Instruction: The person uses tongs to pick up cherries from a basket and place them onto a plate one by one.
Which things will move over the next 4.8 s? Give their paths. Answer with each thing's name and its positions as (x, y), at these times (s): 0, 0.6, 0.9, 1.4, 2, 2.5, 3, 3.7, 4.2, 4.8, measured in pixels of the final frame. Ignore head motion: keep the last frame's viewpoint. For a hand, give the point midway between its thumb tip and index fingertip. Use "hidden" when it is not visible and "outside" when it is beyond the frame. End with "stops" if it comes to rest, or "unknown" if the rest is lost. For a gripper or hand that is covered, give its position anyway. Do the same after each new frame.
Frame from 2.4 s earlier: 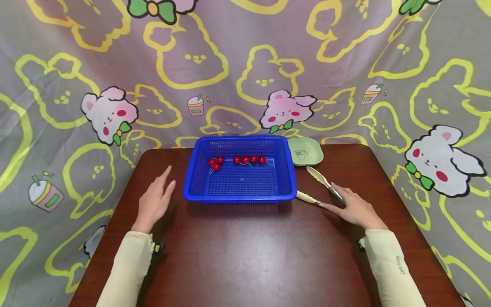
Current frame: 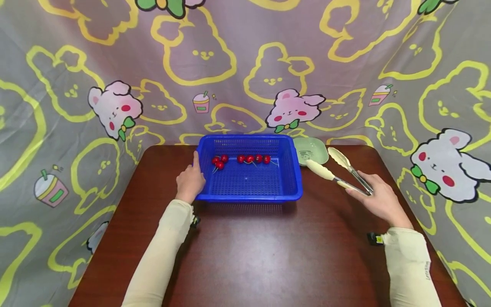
metal tongs with cream tips: (343, 174) (319, 166) (301, 161) (281, 163) (275, 164) (276, 165) (275, 166) (275, 165) (274, 162) (274, 160)
right hand: (353, 182) (329, 171) (312, 167) (288, 166) (281, 168) (281, 167) (280, 169) (279, 169) (280, 166) (280, 164)

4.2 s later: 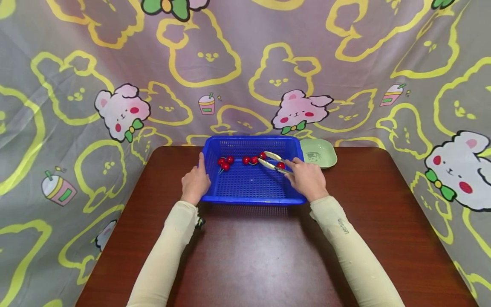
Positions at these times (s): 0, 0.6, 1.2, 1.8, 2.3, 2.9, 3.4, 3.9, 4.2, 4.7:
metal tongs with cream tips: (279, 165) (279, 162) (279, 163) (279, 165) (279, 167) (279, 163) (279, 162) (281, 159) (283, 156) (293, 153)
red cherry: (263, 156) (262, 152) (263, 154) (266, 160) (266, 160) (264, 153) (265, 151) (264, 147) (268, 143) (276, 137)
right hand: (285, 168) (285, 167) (285, 168) (286, 168) (286, 173) (285, 168) (287, 168) (288, 166) (292, 164) (300, 159)

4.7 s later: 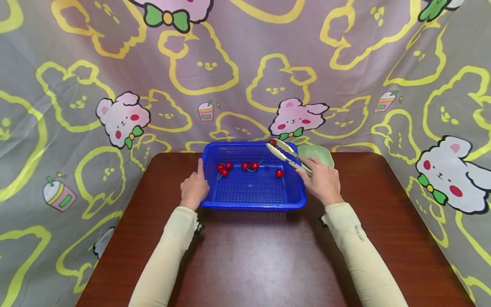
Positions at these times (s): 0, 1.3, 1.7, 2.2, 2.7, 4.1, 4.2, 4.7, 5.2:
metal tongs with cream tips: (290, 158) (306, 156) (311, 153) (321, 154) (323, 158) (323, 163) (323, 163) (314, 154) (287, 160)
red cherry: (274, 142) (291, 140) (297, 138) (307, 139) (311, 144) hidden hidden (306, 163) (306, 163)
right hand: (297, 163) (315, 162) (319, 162) (328, 162) (331, 165) (329, 170) (330, 170) (322, 162) (295, 167)

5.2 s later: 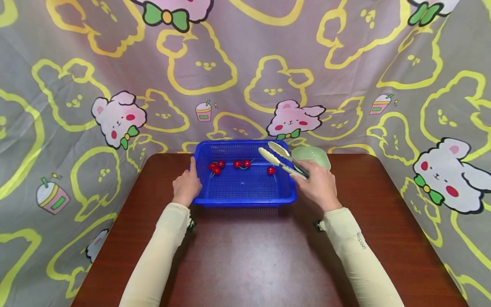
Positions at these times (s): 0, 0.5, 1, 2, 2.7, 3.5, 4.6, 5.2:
metal tongs with cream tips: (285, 161) (261, 165) (259, 168) (257, 165) (256, 162) (257, 161) (276, 151) (304, 148)
red cherry: (246, 164) (246, 164) (246, 164) (240, 157) (238, 152) (240, 150) (258, 136) (287, 131)
right hand: (293, 168) (269, 170) (265, 172) (263, 171) (263, 168) (264, 168) (284, 159) (313, 155)

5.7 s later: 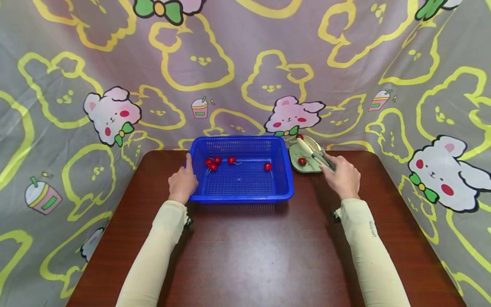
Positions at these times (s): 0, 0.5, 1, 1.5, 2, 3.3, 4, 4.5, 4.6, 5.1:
metal tongs with cream tips: (315, 153) (318, 158) (317, 162) (318, 164) (307, 154) (276, 164) (274, 168) (273, 170) (273, 170) (274, 166)
red cherry: (300, 137) (303, 145) (302, 150) stops
right hand: (324, 160) (326, 165) (325, 169) (326, 171) (315, 163) (284, 170) (280, 172) stops

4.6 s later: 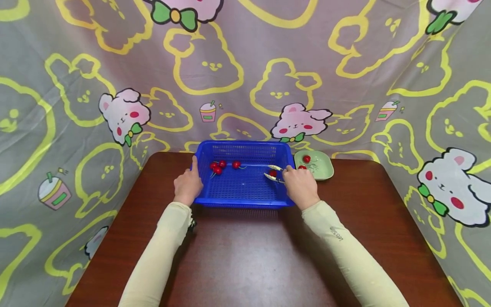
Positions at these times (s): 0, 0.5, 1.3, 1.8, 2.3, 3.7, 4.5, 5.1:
metal tongs with cream tips: (278, 175) (279, 171) (285, 162) (293, 158) (313, 157) (327, 164) (325, 172) (325, 170)
red cherry: (272, 174) (269, 169) hidden hidden hidden hidden hidden (306, 167)
right hand: (288, 180) (285, 177) (292, 168) (302, 164) (319, 164) (333, 169) (331, 178) (332, 177)

